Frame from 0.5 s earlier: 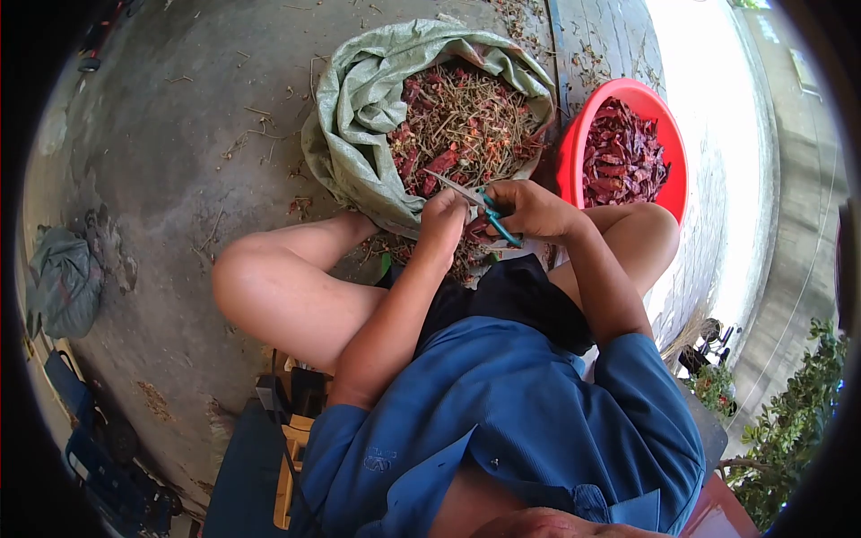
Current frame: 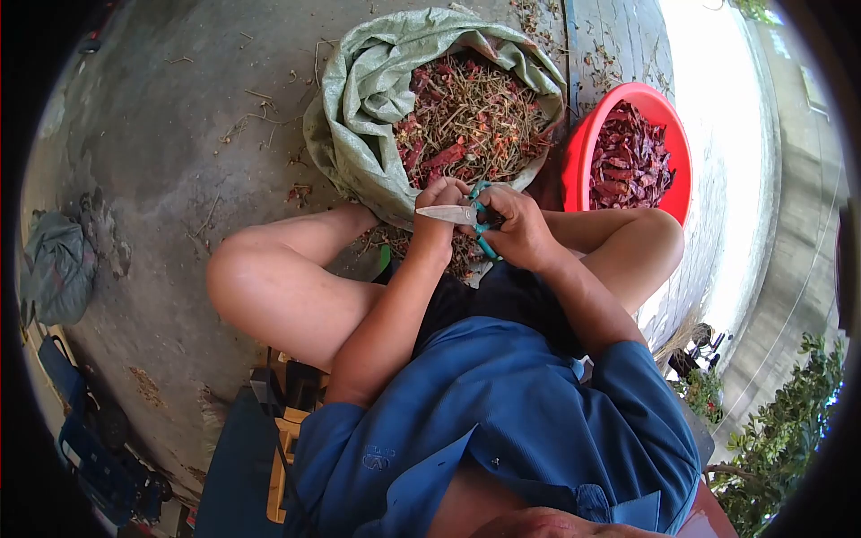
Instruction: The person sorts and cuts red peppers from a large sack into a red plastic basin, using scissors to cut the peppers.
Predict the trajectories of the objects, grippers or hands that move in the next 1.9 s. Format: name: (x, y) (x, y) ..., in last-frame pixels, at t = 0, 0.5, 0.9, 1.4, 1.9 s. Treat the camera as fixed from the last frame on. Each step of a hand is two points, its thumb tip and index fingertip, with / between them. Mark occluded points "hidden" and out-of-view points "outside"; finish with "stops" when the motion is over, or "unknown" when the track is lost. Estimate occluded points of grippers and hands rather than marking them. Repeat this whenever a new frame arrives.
teal-handled scissors: (474, 215) (455, 175) (478, 157) (485, 157) (533, 153)
handful of dried red peppers: (461, 198) (456, 201) (465, 202) (471, 209) (488, 197)
left hand: (459, 192)/(467, 191) (449, 181)/(465, 184) (455, 183)/(470, 190) (463, 183)/(472, 196) (481, 186)/(489, 200)
right hand: (475, 233)/(482, 212) (466, 198)/(474, 183) (471, 188)/(479, 173) (494, 183)/(500, 175) (504, 178)/(514, 170)

